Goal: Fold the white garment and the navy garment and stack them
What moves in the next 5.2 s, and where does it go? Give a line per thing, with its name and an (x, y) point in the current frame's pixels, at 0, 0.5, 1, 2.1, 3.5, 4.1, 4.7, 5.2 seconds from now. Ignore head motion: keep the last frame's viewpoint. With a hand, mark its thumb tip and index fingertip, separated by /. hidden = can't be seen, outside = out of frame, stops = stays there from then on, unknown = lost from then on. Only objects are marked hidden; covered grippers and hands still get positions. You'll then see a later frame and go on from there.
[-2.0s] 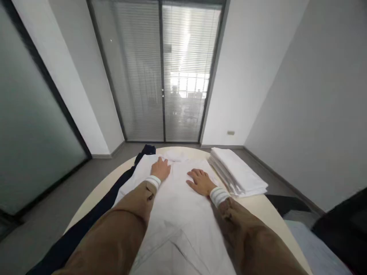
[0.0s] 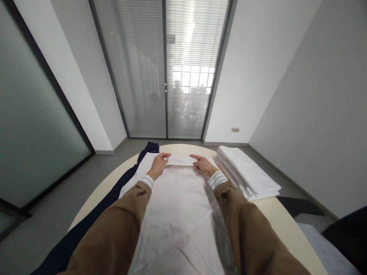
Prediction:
white shirt: (179, 210) (179, 210) (185, 213) (185, 213) (178, 224) (179, 228) (186, 233) (191, 234)
left hand: (166, 161)/(170, 157) (167, 163)/(172, 160) (180, 172)/(181, 163) (195, 189)/(194, 177) (135, 182)/(131, 185) (136, 191)/(130, 184) (165, 191)/(163, 180) (178, 197)/(175, 184)
right hand: (194, 165)/(190, 156) (193, 164)/(189, 157) (185, 171)/(185, 163) (213, 184)/(210, 172) (201, 193)/(208, 180) (173, 219)/(175, 195) (172, 235)/(165, 211) (175, 231)/(172, 209)

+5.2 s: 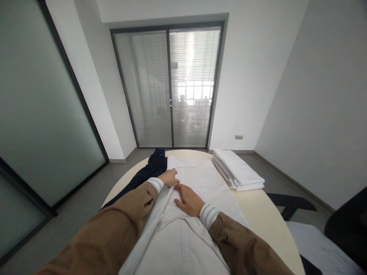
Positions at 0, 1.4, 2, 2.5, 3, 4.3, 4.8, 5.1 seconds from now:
white shirt: (188, 208) (190, 212) (191, 214) (193, 215) (193, 215) (193, 211) (193, 205) (195, 202)
left hand: (178, 183)/(177, 175) (165, 186)/(165, 178) (164, 186)/(166, 185) (163, 186)/(165, 188) (166, 187)/(169, 183) (167, 187)/(167, 177) (171, 168)/(170, 168) (174, 167)/(173, 164)
right hand: (176, 201)/(174, 188) (161, 250)/(159, 245) outside unknown

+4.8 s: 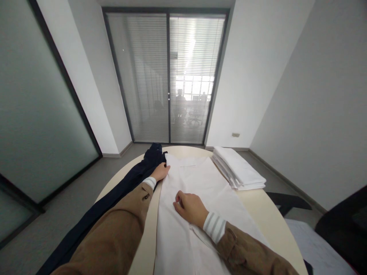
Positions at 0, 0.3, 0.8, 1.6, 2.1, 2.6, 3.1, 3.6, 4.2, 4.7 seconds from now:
white shirt: (194, 206) (196, 203) (196, 201) (197, 204) (198, 210) (197, 217) (195, 215) (194, 214) (193, 217) (191, 215)
left hand: (169, 166)/(168, 165) (172, 164)/(171, 162) (171, 161)/(175, 154) (184, 176)/(183, 169) (184, 200)/(184, 186) (179, 208)/(184, 190) (179, 189)/(182, 180) (175, 187)/(177, 178) (167, 192)/(173, 187) (164, 188)/(170, 186)
right hand: (176, 203)/(178, 202) (180, 202)/(180, 202) (180, 202)/(180, 201) (182, 202)/(181, 201) (189, 192)/(187, 194) (181, 215)/(176, 213) (182, 217)/(185, 198) (182, 205)/(183, 188) (175, 228)/(154, 219) (157, 221)/(153, 220)

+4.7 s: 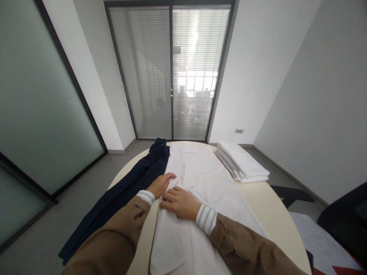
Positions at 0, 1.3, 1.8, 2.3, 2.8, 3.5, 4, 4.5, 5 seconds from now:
left hand: (170, 178)/(176, 176) (179, 196)/(181, 180) (179, 197)/(181, 180) (179, 198)/(181, 179) (183, 211)/(189, 188) (201, 267)/(217, 225) (206, 219)/(210, 198) (201, 201)/(201, 184) (190, 196)/(192, 177)
right hand: (165, 206)/(162, 206) (178, 245)/(161, 223) (188, 231)/(182, 227) (199, 263)/(198, 248) outside/(167, 262) (239, 189)/(248, 196) (239, 189)/(238, 187) (219, 185)/(209, 174) (199, 198)/(190, 184)

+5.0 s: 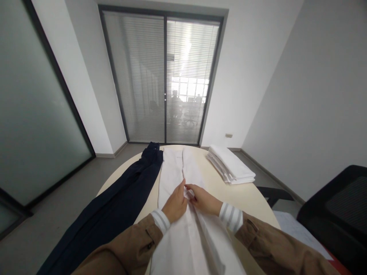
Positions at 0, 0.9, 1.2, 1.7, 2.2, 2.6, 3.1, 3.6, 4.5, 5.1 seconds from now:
left hand: (184, 200)/(186, 180) (184, 202)/(188, 183) (184, 196)/(187, 180) (190, 202)/(192, 190) (193, 212)/(191, 203) (193, 216)/(192, 203) (198, 226)/(201, 203) (198, 226)/(202, 202) (197, 210)/(196, 194) (198, 195)/(192, 182)
right hand: (192, 201)/(184, 187) (191, 210)/(184, 193) (188, 215)/(183, 190) (206, 193)/(208, 188) (204, 205)/(208, 206) (196, 202)/(194, 188) (192, 177)/(192, 170) (186, 164)/(190, 158) (194, 189)/(192, 178) (194, 198)/(189, 184)

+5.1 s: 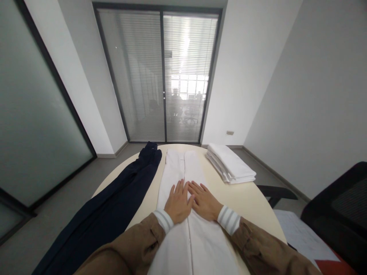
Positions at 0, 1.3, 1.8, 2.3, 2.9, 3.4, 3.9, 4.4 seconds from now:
white shirt: (186, 205) (186, 205) (187, 200) (187, 196) (186, 192) (185, 190) (185, 193) (188, 210)
left hand: (193, 197)/(189, 183) (188, 187)/(187, 179) (169, 167)/(170, 164) (169, 166)/(170, 164) (167, 162)/(173, 158) (168, 162)/(171, 160) (173, 149)/(171, 149) (175, 187)/(176, 178)
right hand: (190, 200)/(185, 185) (198, 174)/(198, 166) (198, 168)/(198, 163) (196, 164)/(194, 160) (197, 159)/(197, 149) (196, 151)/(195, 151) (202, 151)/(199, 149) (217, 190)/(215, 180)

